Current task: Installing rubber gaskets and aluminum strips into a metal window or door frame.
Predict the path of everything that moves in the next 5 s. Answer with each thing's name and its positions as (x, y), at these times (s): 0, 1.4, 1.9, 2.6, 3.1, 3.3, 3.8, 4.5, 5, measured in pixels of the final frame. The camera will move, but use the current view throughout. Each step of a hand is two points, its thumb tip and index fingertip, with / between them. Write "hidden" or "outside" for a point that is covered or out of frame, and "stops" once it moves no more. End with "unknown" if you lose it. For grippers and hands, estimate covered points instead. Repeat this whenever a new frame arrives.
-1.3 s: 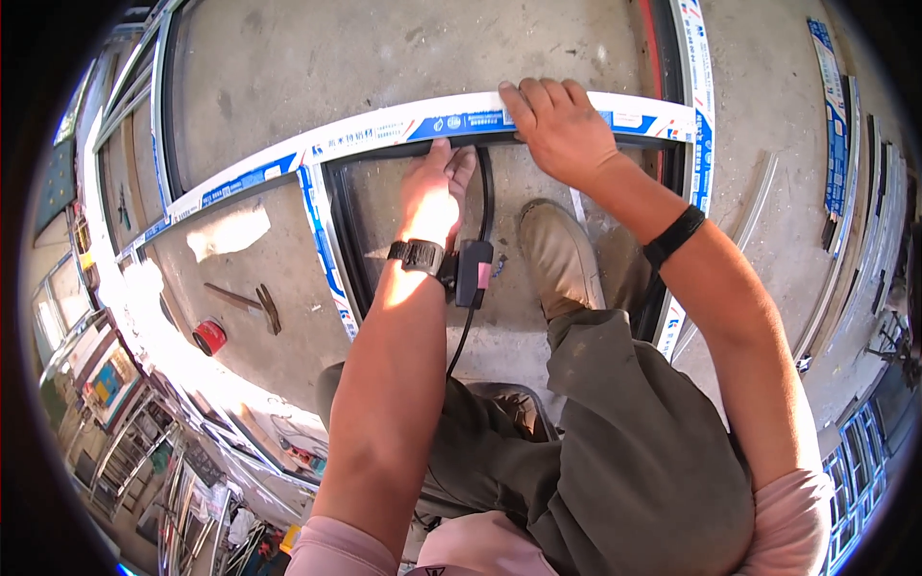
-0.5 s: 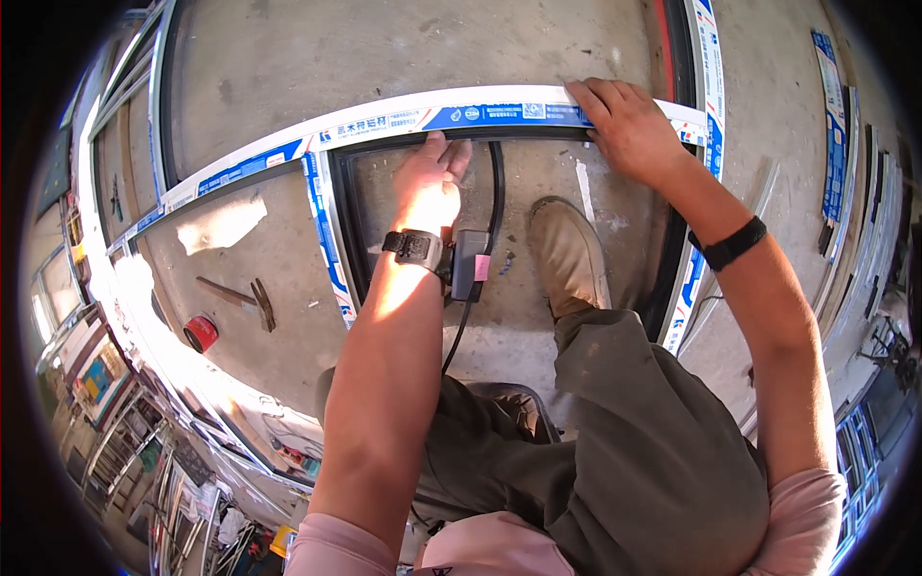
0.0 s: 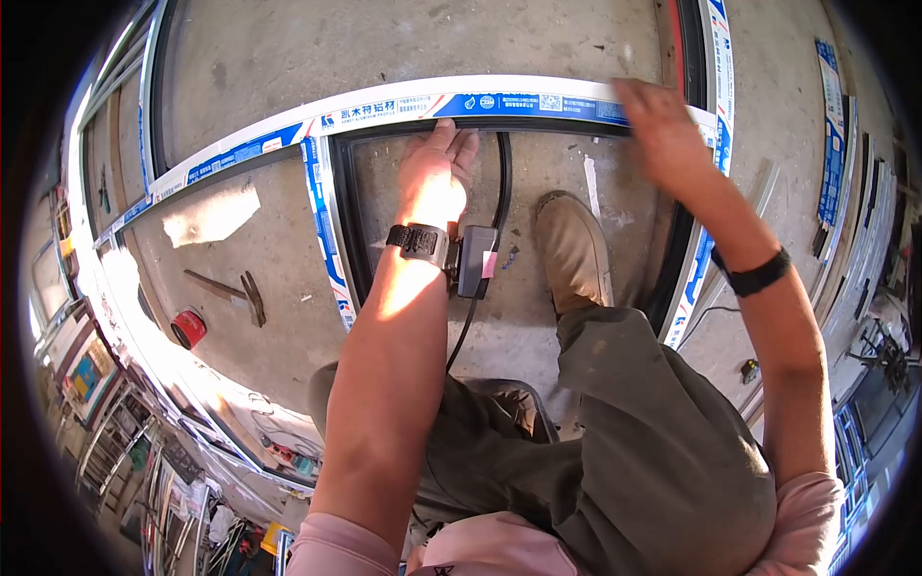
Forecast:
left hand: (445, 121)/(444, 117) (423, 127)/(422, 75) (439, 131)/(437, 86) (436, 122)/(440, 79) (401, 127)/(406, 77) (401, 131)/(409, 79) (379, 133)/(391, 79) (371, 133)/(375, 85) (325, 163)/(308, 108)
right hand: (632, 131)/(618, 82) (463, 127)/(444, 77) (469, 124)/(456, 78) (517, 126)/(492, 71) (526, 126)/(503, 71) (536, 123)/(512, 70) (481, 124)/(462, 74) (505, 112)/(480, 71) (655, 131)/(642, 85)

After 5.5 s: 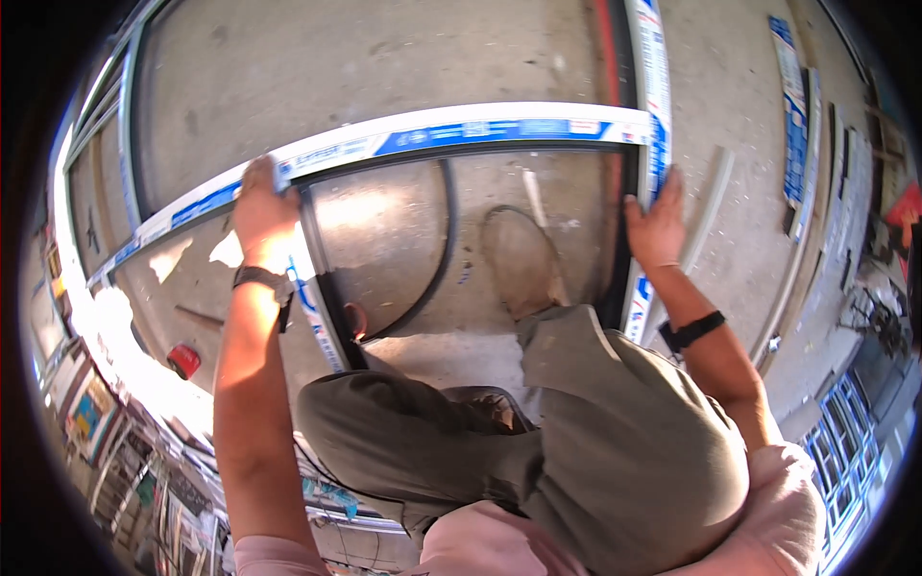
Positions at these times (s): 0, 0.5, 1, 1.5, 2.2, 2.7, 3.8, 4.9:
long black rubber gasket: (617, 288) (617, 288) (617, 288) (617, 288) (615, 371) (610, 362) (609, 365) (593, 393)
left hand: (288, 189)/(266, 157) (401, 165)/(390, 113) (404, 163)/(396, 124) (395, 142)/(379, 108) (603, 311)/(592, 287) (605, 308)/(602, 299) (603, 306)/(609, 304) (596, 359)/(592, 357)
right hand: (634, 199)/(677, 167) (633, 209)/(672, 173) (636, 211)/(673, 176) (607, 330)/(643, 299) (612, 305)/(646, 275) (613, 299)/(646, 271) (621, 284)/(653, 264) (614, 341)/(649, 310)

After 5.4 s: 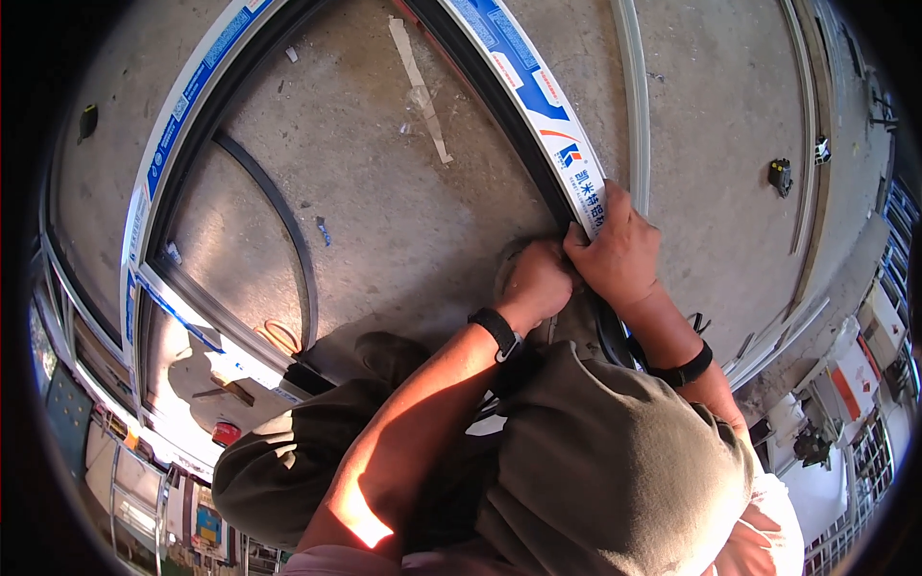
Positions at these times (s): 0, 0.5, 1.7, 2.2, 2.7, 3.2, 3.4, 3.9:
short black rubber gasket: (295, 235) (295, 235) (536, 40) outside outside (720, 96) (746, 304) (661, 435)
long black rubber gasket: (605, 317) (594, 275) (673, 375) stops
short black rubber gasket: hidden hidden hidden hidden hidden (554, 355) (557, 349) (510, 431)
left hand: (586, 267)/(585, 262) (569, 254)/(557, 242) (479, 71)/(498, 38) (428, 19)/outside outside (684, 98)/(696, 90) (726, 292)/(737, 286) (636, 449)/(644, 439)
right hand: (574, 225)/(605, 180) (529, 124)/(554, 59) (587, 285)/(596, 254) (569, 275)/(584, 240) (594, 420)/(608, 413) (557, 369)/(563, 369) (558, 358)/(558, 359) (568, 416)/(573, 405)

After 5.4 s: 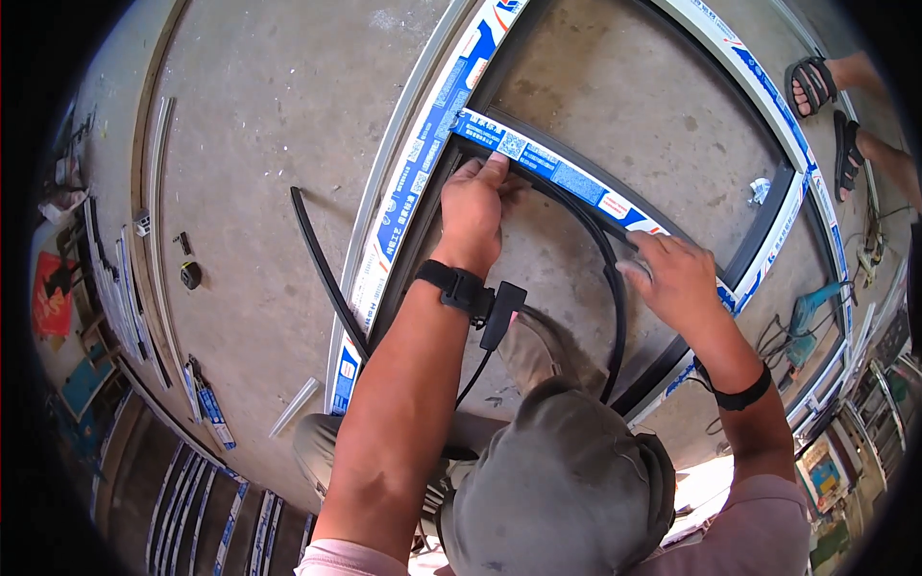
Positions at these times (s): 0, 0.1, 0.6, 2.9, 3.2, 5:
short black rubber gasket: (591, 223) (584, 224) (596, 295) (595, 256) stops
short aluminum strip: (294, 408) (294, 408) (294, 408) (294, 408) (298, 405) (244, 43)
left hand: (498, 152)/(511, 160) (499, 152)/(512, 161) (498, 163)/(506, 167) (353, 319)/(330, 304) (320, 398)/(315, 390) unknown
right hand: (626, 271)/(634, 237) (588, 223)/(598, 177) (477, 147)/(491, 121) (482, 139)/(462, 100) (478, 198)/(446, 190) (443, 193)/(498, 34)

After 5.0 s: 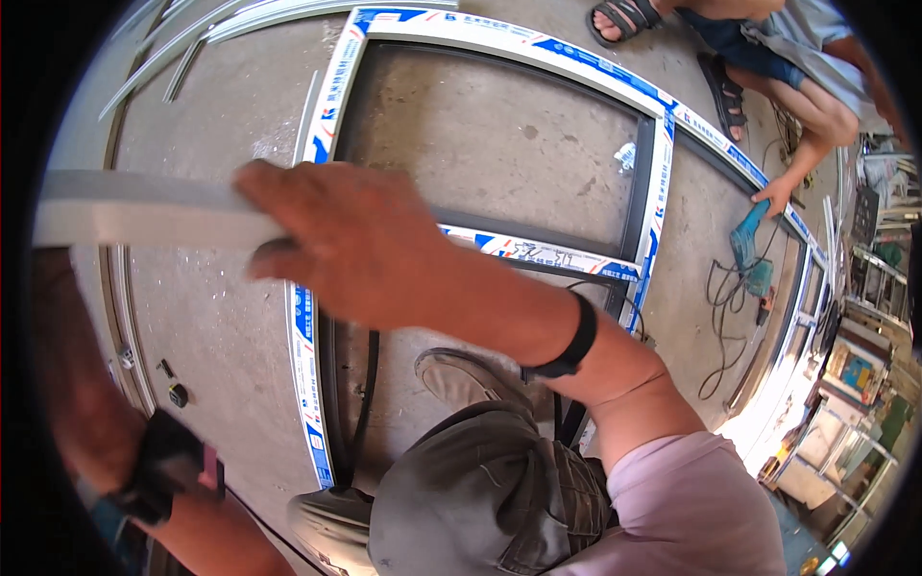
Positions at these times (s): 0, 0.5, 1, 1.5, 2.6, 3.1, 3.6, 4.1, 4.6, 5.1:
long black rubber gasket: (369, 389) (369, 389) (369, 389) (369, 389) (369, 389) (369, 389) (388, 354) (408, 319) (360, 370) (362, 393)
short aluminum strip: (173, 210) (518, 225) (488, 221) (508, 220) (487, 221) (478, 220) (468, 221) (451, 215) stops
right hand: (270, 280)/(268, 189) (542, 236)/(538, 220) (533, 238)/(525, 228) (587, 249)/(580, 238) (584, 244)/(578, 237) (587, 250)/(587, 242) (586, 274)/(584, 230) (408, 323)/(420, 286) (329, 274)/(328, 258) (352, 259)/(358, 243)

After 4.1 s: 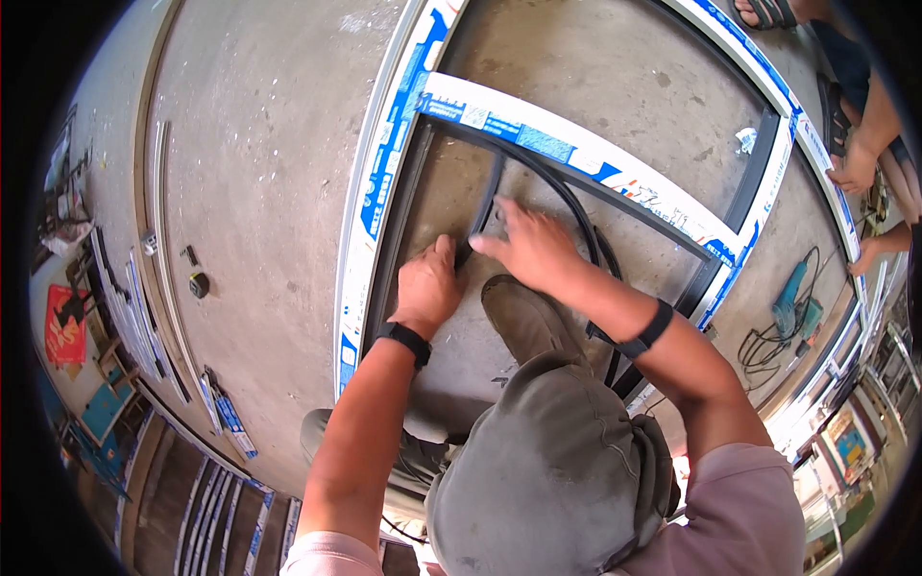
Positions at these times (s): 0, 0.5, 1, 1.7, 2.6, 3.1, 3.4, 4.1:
long black rubber gasket: (473, 238) (370, 313) (371, 343) (395, 262) (402, 241) (388, 254) (406, 236) (400, 279)
left hand: (455, 268)/(446, 249) (406, 312)/(390, 293) (412, 314)/(394, 304) (400, 174)/(370, 142) (417, 134)/(382, 115) (412, 177)/(373, 131) (404, 191)/(372, 158) (422, 143)/(388, 128)
right hand: (484, 242)/(504, 203) (412, 165)/(410, 147) (439, 154)/(446, 140) (403, 189)/(411, 187) (406, 200)/(419, 207) (407, 222)/(408, 225) (411, 225)/(410, 223) (403, 273)/(408, 270)

